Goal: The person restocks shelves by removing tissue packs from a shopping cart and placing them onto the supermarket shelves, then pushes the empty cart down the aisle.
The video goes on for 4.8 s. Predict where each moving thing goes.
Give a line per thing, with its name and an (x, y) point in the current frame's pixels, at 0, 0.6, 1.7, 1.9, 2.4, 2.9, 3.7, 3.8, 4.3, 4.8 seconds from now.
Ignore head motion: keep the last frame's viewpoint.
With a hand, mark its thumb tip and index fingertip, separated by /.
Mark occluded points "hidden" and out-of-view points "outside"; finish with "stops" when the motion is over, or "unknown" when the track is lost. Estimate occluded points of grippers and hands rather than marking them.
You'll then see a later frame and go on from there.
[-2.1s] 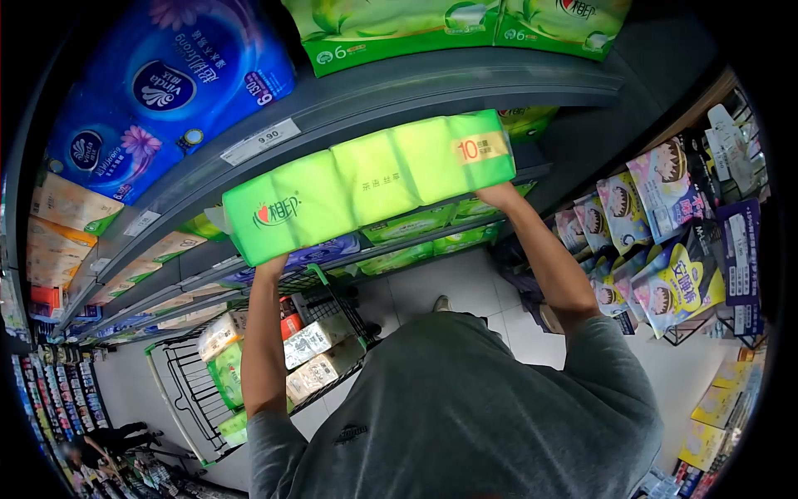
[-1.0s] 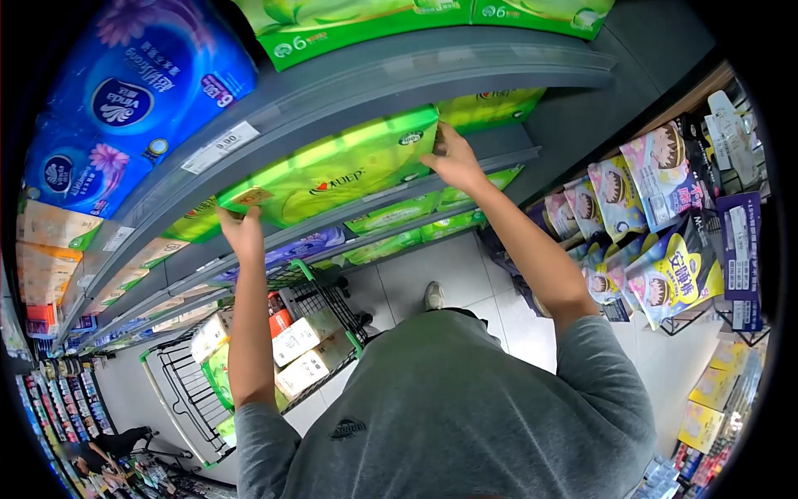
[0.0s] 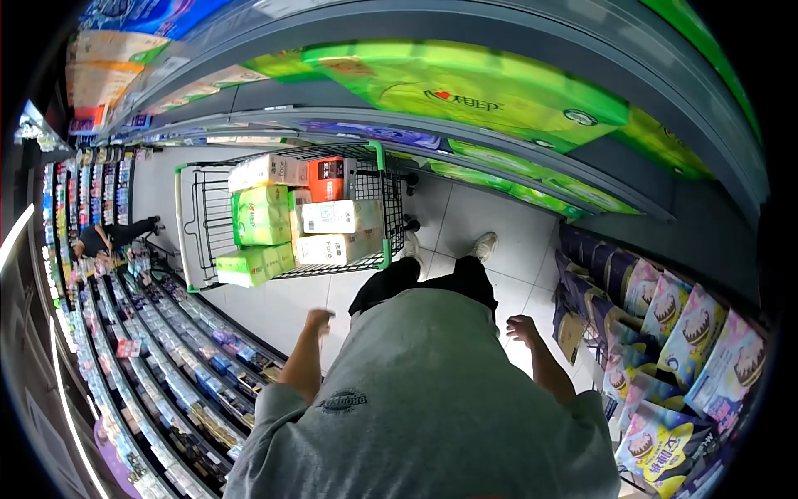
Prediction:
beige tissue pack with green trim: (339, 217) (339, 217) (321, 213) (298, 209) (246, 188) (252, 186) (86, 161) (71, 211) (55, 217) (78, 138)
left hand: (333, 314)/(332, 315) (304, 241)/(307, 233) (285, 272)/(288, 265) (281, 263)/(285, 257) (227, 217)/(239, 202) (232, 227)/(238, 200) (150, 271)/(123, 225) (113, 281)/(97, 244) (85, 187)/(78, 184) (103, 117)/(96, 108)
right hand: (506, 321)/(507, 321) (427, 215)/(434, 204) (329, 225)/(324, 199) (303, 219)/(298, 194) (235, 209)/(248, 163) (252, 204)/(273, 160) (101, 189)/(107, 147) (88, 214)/(96, 171) (54, 203)/(35, 179) (94, 130)/(91, 105)

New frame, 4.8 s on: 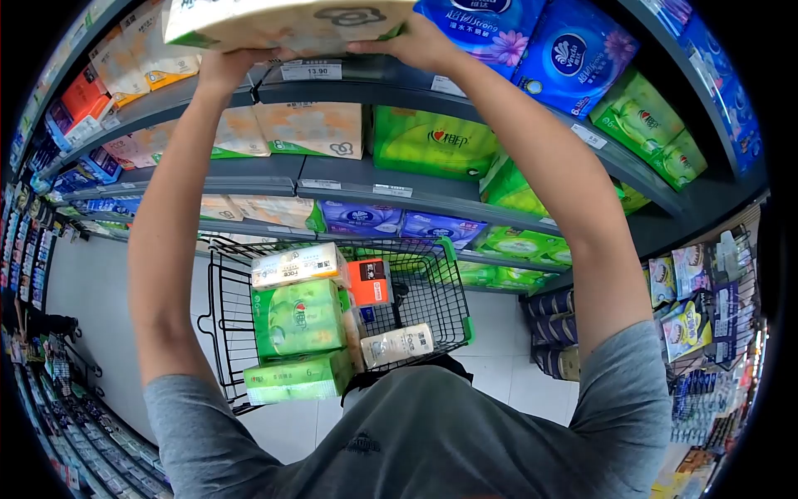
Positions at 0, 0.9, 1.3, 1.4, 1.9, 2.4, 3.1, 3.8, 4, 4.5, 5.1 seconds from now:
beige tissue pack with green trim: (287, 20) (314, 5) (312, 36) (349, 73) stops
beige tissue pack with orange trim: (397, 346) (397, 346) (397, 346) (397, 346) (397, 346) (387, 346) (367, 389) (324, 390) (306, 385) (269, 353) (240, 316)
beige tissue pack with orange trim: (298, 266) (298, 266) (298, 266) (298, 266) (298, 266) (307, 266) (294, 304) (239, 305) (223, 295) (198, 264) (181, 241)
green 6-pack of tissues: (298, 318) (298, 318) (298, 318) (298, 318) (298, 318) (296, 313) (281, 347) (238, 351) (221, 342) (192, 311) (172, 282)
black wire shopping cart with green corners: (337, 318) (337, 318) (337, 318) (337, 318) (326, 312) (332, 327) (317, 365) (256, 356) (237, 349) (206, 320) (183, 285)
left hand: (276, 48)/(267, 29) (285, 7)/outside (280, 36)/(254, 25) (279, 73)/(259, 51) (229, 363)/(225, 362) (230, 372)/(228, 373) (194, 403)/(182, 383) (169, 404)/(143, 395) (156, 394)/(132, 381) (130, 357)/(109, 346) (112, 337)/(108, 334)
right hand: (350, 43)/(354, 14) outside/(394, 3) (371, 0)/outside (382, 21)/(404, 2) (459, 340)/(465, 342) (459, 347)/(464, 340) (426, 390)/(437, 387) (395, 393)/(408, 391) (372, 390)/(391, 388) (341, 361)/(353, 361) (298, 315)/(311, 317)

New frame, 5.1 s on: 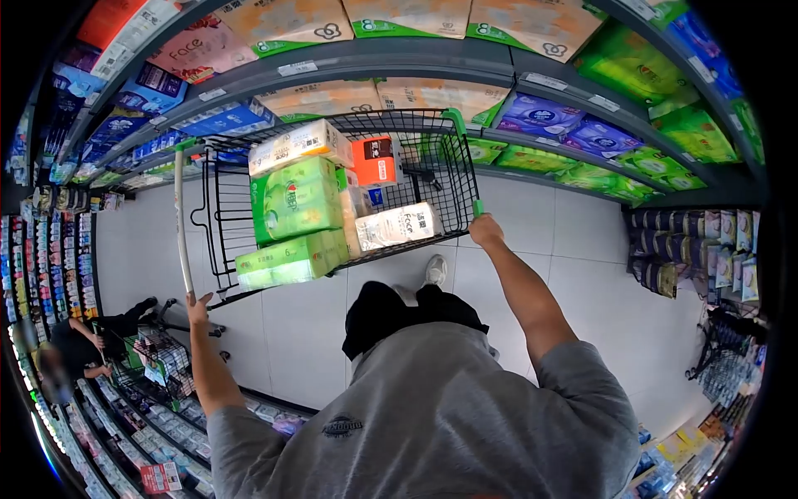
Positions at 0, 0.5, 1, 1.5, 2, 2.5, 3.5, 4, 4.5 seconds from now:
beige tissue pack with orange trim: (397, 227) (340, 213) (304, 204) (308, 201) (278, 127) (295, 103) outside hidden hidden
green 6-pack of tissues: (297, 200) (260, 186) (226, 185) stops
black wire shopping cart with green corners: (333, 197) (313, 199) (299, 201) (294, 193) stops
left hand: (208, 294)/(199, 292) (188, 278)/(184, 279) (178, 277)/(169, 277) (178, 262)/(169, 258) (278, 160)/(279, 134) (296, 121)/(322, 94) (314, 169)/(270, 109) (157, 35)/(141, 33) unknown
right hand: (474, 219)/(484, 221) (448, 223)/(462, 228) (363, 237)/(354, 203) (364, 217)/(356, 192) (369, 135)/(384, 96) (503, 9)/(456, 22) (312, 18)/(246, 39) (145, 13)/(140, 20) unknown

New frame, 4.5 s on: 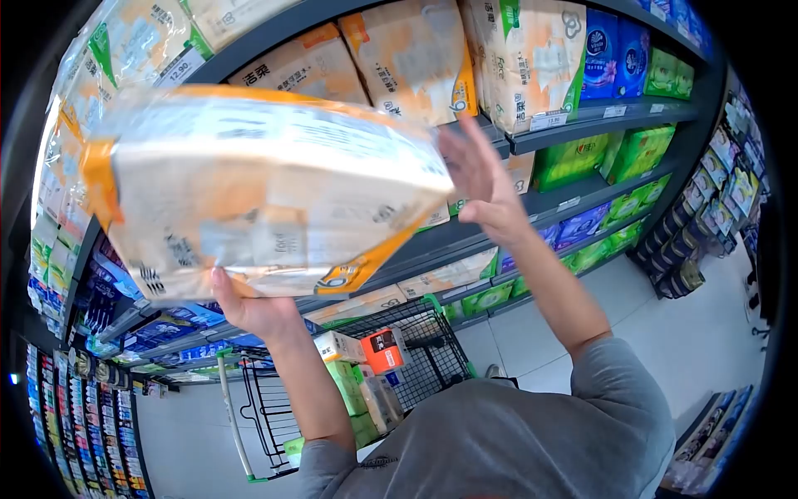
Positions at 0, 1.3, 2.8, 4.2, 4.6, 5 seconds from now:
beige tissue pack with orange trim: (262, 200) (421, 72) (448, 87) stops
beige tissue pack with orange trim: (339, 347) (339, 347) (339, 347) (315, 320) (294, 290) (194, 283)
left hand: (212, 272)/(216, 240) (417, 113)/(387, 98) (286, 385)/(281, 384) (227, 337)/(230, 327) (229, 358)/(186, 308) (136, 395)/(127, 362)
right hand: (460, 214)/(465, 117) (475, 97)/(491, 59) (373, 357)/(375, 347) (342, 321)/(342, 331) (352, 294)/(320, 295) (246, 221)/(210, 219)

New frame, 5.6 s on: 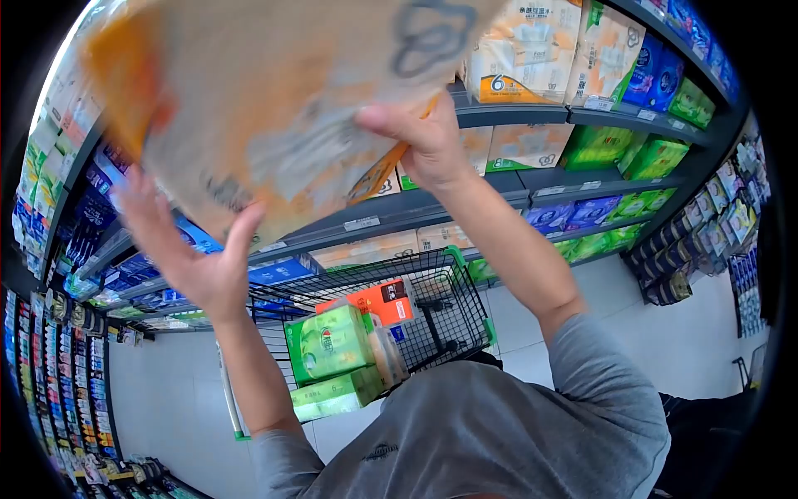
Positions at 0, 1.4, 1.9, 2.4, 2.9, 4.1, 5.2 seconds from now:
beige tissue pack with orange trim: (287, 100) (413, 46) (414, 72) stops
green 6-pack of tissues: (328, 344) (328, 344) (328, 344) (328, 344) (328, 344) (323, 349) (324, 373)
black wire shopping cart with green corners: (364, 334) (364, 334) (364, 334) (364, 334) (357, 344) (350, 339) (352, 371)
left hand: (262, 200)/(132, 184) (396, 52)/(365, 40) (373, 94)/(350, 79) (293, 348)/(288, 344) (241, 410)/(223, 407) (253, 430)/(224, 411) (247, 448)/(224, 430)
right hand: (368, 110)/(363, 68) (476, 33)/outside (443, 164)/(442, 160) (632, 274)/(597, 283) (265, 372)/(341, 344) (425, 391)/(442, 381) (416, 429)/(433, 416)

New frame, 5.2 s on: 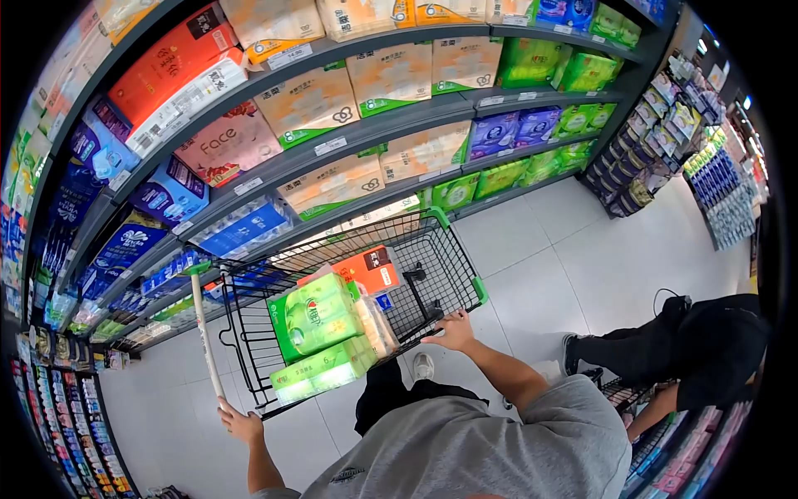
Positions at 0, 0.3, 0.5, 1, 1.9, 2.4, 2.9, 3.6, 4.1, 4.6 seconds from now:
green 6-pack of tissues: (314, 317) (314, 318) (314, 320) (307, 311) (317, 317) (320, 318) (353, 238) (550, 180) (600, 152) (642, 77)
black wire shopping cart with green corners: (343, 309) (344, 311) (344, 312) (330, 301) (323, 303) (323, 303) (323, 303) (323, 303) (323, 303) hidden
left hand: (247, 418)/(217, 399) (245, 418)/(217, 400) (244, 418)/(216, 399) (240, 409)/(209, 390) (266, 316)/(269, 321) (265, 314)/(265, 314) (295, 205)/(290, 180) (591, 146)/(564, 105) (635, 121)/(624, 90) (660, 71)/(651, 43)
right hand: (425, 343)/(439, 330) (424, 349)/(437, 336) (426, 348)/(436, 334) (420, 327)/(430, 315) (316, 301)/(330, 293) (325, 284)/(331, 294) (391, 237)/(378, 242) (631, 187)/(615, 175) (646, 157)/(632, 151) (675, 87)/(669, 84)

